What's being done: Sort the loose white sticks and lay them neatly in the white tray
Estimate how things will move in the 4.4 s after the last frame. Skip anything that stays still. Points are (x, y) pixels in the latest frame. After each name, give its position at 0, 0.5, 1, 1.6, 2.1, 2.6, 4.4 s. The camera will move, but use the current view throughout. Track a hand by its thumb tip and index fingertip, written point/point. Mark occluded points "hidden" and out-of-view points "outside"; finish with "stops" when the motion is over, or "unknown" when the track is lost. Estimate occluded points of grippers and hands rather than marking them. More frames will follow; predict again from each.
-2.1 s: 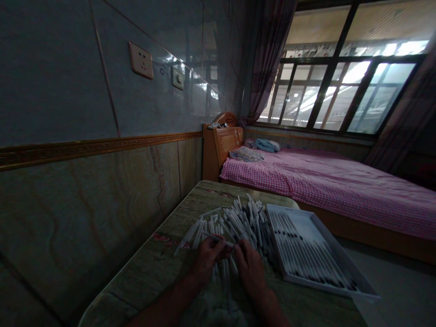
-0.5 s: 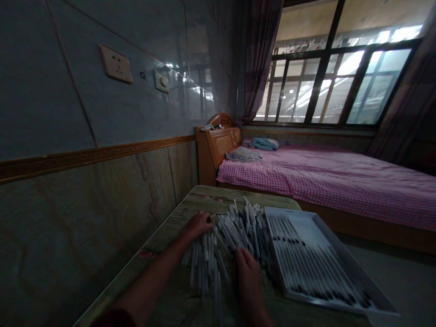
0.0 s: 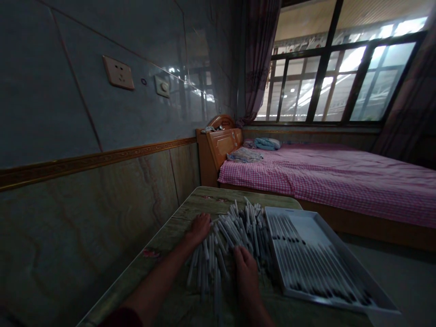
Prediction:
white pen-like stick: (228, 239) (233, 238) (216, 240) (216, 239) (216, 241) (216, 241) (297, 228)
left hand: (210, 225)/(212, 224) (211, 221)/(208, 221) (199, 220)/(199, 220) (206, 223)/(205, 226) (206, 224)/(205, 227) (209, 226)/(208, 228) (196, 223)/(200, 221)
right hand: (235, 247)/(231, 257) (236, 246)/(233, 256) (224, 255)/(220, 247) (225, 255)/(221, 248) (225, 257)/(221, 249) (227, 258)/(221, 250) (303, 229)/(299, 228)

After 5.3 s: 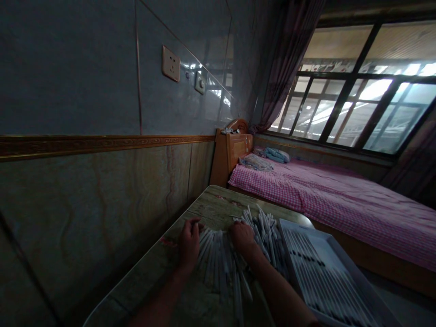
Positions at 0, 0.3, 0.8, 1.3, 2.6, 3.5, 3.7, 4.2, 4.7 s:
white pen-like stick: hidden hidden (215, 230) (196, 225) (213, 235) (225, 244) (230, 250) (225, 240) (222, 242)
left hand: (198, 223)/(199, 221) (201, 228)/(202, 224) (219, 233)/(221, 235) (199, 221)/(203, 224) (213, 231)/(214, 233) (230, 241)/(229, 245) (242, 257)/(241, 256) (227, 241)/(227, 240) (230, 244)/(228, 243)
right hand: (235, 231)/(232, 234) (235, 230)/(232, 229) (223, 242)/(220, 238) (263, 262)/(259, 264) (246, 267)/(239, 265) (249, 266)/(240, 261) (254, 263)/(249, 248) (275, 263)/(270, 265) (276, 278)/(269, 279)

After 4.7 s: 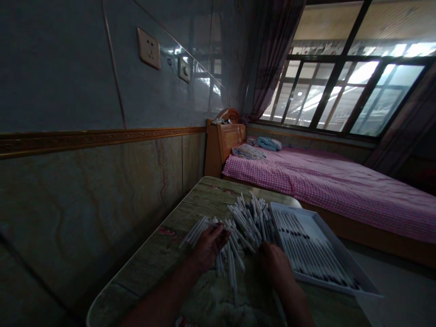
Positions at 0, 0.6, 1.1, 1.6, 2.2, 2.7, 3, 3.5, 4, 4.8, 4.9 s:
white pen-like stick: (215, 226) (220, 227) (223, 230) (225, 233) (226, 234) (228, 235) (228, 235) (228, 237) (228, 236) (245, 228) (247, 228)
left hand: (223, 227)/(221, 226) (225, 228)/(222, 228) (227, 230)/(224, 229) (229, 232)/(226, 232) (231, 233)/(228, 234) (231, 233)/(228, 234) (231, 234)/(228, 234) (233, 234)/(229, 236) (233, 235)/(229, 235) (230, 231)/(233, 226) (230, 222)/(235, 221)
right hand: (265, 252)/(260, 254) (241, 241)/(239, 235) (241, 240)/(241, 240) (241, 244)/(239, 244) (245, 243)/(239, 250) (243, 243)/(240, 250) (243, 244)/(239, 250) (241, 245)/(237, 252) (241, 246)/(236, 254) (254, 233)/(251, 247) (257, 232)/(252, 242)

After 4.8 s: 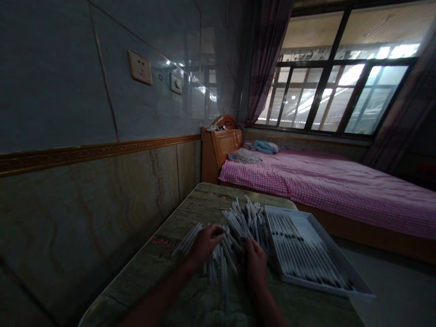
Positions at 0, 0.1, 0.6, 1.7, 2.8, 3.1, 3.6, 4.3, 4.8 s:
white pen-like stick: (237, 233) (239, 233) (245, 228) (231, 232) (219, 239) (219, 239) (268, 221) (292, 225) (290, 224)
left hand: (223, 237)/(226, 232) (224, 228)/(229, 227) (221, 229)/(225, 228) (214, 223)/(212, 216) (210, 225)/(207, 224) (210, 224)/(207, 223) (200, 223)/(201, 218) (208, 226)/(206, 224) (209, 228)/(209, 225)
right hand: (246, 238)/(244, 252) (249, 237)/(245, 247) (247, 236)/(242, 239) (237, 243)/(234, 240) (226, 252)/(222, 250) (226, 248)/(223, 261) (267, 229)/(264, 231) (298, 225)/(299, 227) (294, 227)/(295, 229)

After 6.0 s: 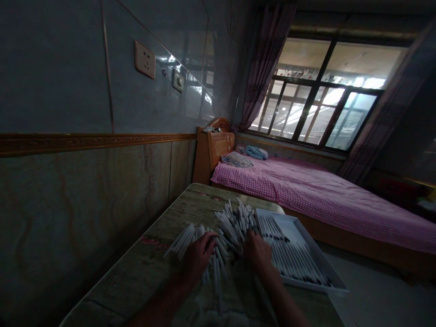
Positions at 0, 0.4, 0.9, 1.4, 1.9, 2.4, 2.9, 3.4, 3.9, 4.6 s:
white pen-like stick: hidden (218, 240) (206, 232) (205, 233) (209, 235) (220, 247) (210, 232) (213, 235) (218, 240) (219, 243)
left hand: (215, 241)/(219, 238) (223, 244)/(222, 245) (212, 233)/(212, 236) (208, 230)/(205, 231) (210, 230)/(207, 234) (230, 251)/(228, 249) (210, 232)/(210, 231) (214, 235)/(213, 235) (219, 239)/(215, 238) (222, 241)/(218, 241)
right hand: (250, 243)/(247, 240) (225, 258)/(218, 245) (257, 260)/(250, 255) (244, 254)/(239, 244) (232, 261)/(224, 250) (240, 251)/(237, 239) (239, 265)/(233, 261) (236, 251)/(233, 247) (234, 249)/(232, 248) (236, 251)/(232, 252)

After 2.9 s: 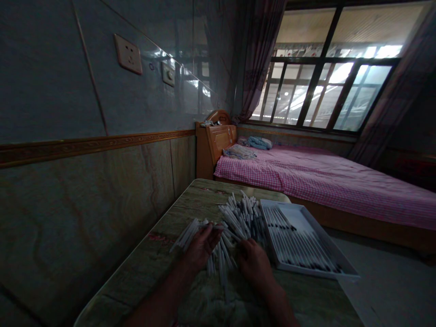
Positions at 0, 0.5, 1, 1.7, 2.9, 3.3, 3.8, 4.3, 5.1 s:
white pen-like stick: (213, 226) (216, 229) (221, 233) (223, 236) (224, 239) (224, 240) (225, 240) (223, 239) (241, 230)
left hand: (213, 225)/(213, 225) (217, 228)/(216, 228) (222, 232)/(219, 231) (224, 234)/(221, 234) (228, 237)/(223, 237) (228, 237)/(224, 238) (227, 236)/(223, 238) (230, 241)/(226, 240) (225, 223)/(229, 228)
right hand: (244, 256)/(238, 253) (240, 243)/(237, 239) (237, 241)/(236, 240) (240, 243)/(237, 244) (241, 247)/(234, 249) (238, 248)/(233, 250) (240, 248)/(232, 249) (235, 244)/(233, 256) (245, 234)/(242, 246)

